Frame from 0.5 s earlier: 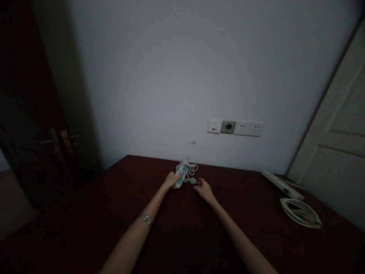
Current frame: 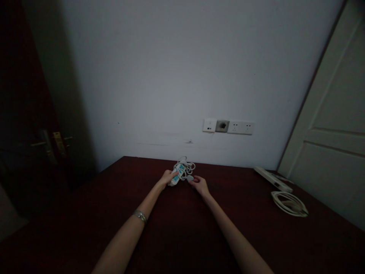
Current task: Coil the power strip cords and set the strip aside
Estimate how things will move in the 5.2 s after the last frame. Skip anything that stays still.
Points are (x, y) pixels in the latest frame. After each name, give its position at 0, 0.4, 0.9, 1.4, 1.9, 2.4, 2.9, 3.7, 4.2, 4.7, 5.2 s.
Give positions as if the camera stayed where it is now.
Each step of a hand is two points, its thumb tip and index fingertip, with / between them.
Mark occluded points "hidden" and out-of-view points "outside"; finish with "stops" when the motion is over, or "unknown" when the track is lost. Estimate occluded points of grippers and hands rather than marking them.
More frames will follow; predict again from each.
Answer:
white and blue power strip with cord: (179, 173) (183, 157) (187, 148) (191, 158) (191, 157) (193, 155) (193, 158) (199, 158) (202, 158) (201, 159) (198, 172)
left hand: (180, 171)/(178, 177) (183, 157)/(184, 161) (185, 153)/(185, 152) (188, 156)/(192, 159) (184, 154)/(191, 162) (187, 155)/(193, 161) (186, 159)/(191, 165) (194, 156)/(193, 157) (194, 157)/(197, 158) (193, 161)/(196, 151) (189, 163)/(192, 165)
right hand: (189, 180)/(192, 175) (195, 163)/(200, 158) (200, 156)/(204, 149) (201, 156)/(201, 149) (198, 159)/(198, 150) (197, 159)/(197, 157) (198, 161)/(193, 155) (201, 159)/(197, 157) (201, 160)/(199, 158) (200, 161)/(199, 162) (199, 165)/(197, 165)

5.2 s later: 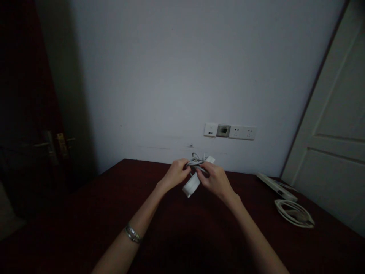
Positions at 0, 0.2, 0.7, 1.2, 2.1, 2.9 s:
white and blue power strip with cord: (198, 177) (198, 179) (197, 181) (188, 164) (189, 164) (204, 166)
left hand: (190, 167)/(192, 170) (190, 166)/(192, 170) (190, 161)/(190, 166) (177, 152)/(178, 156) (177, 154)/(181, 151) (193, 172)/(195, 160)
right hand: (199, 170)/(197, 170) (200, 170)/(200, 172) (202, 169)/(205, 174) (219, 154)/(217, 158) (203, 163)/(208, 162) (217, 161)/(220, 164)

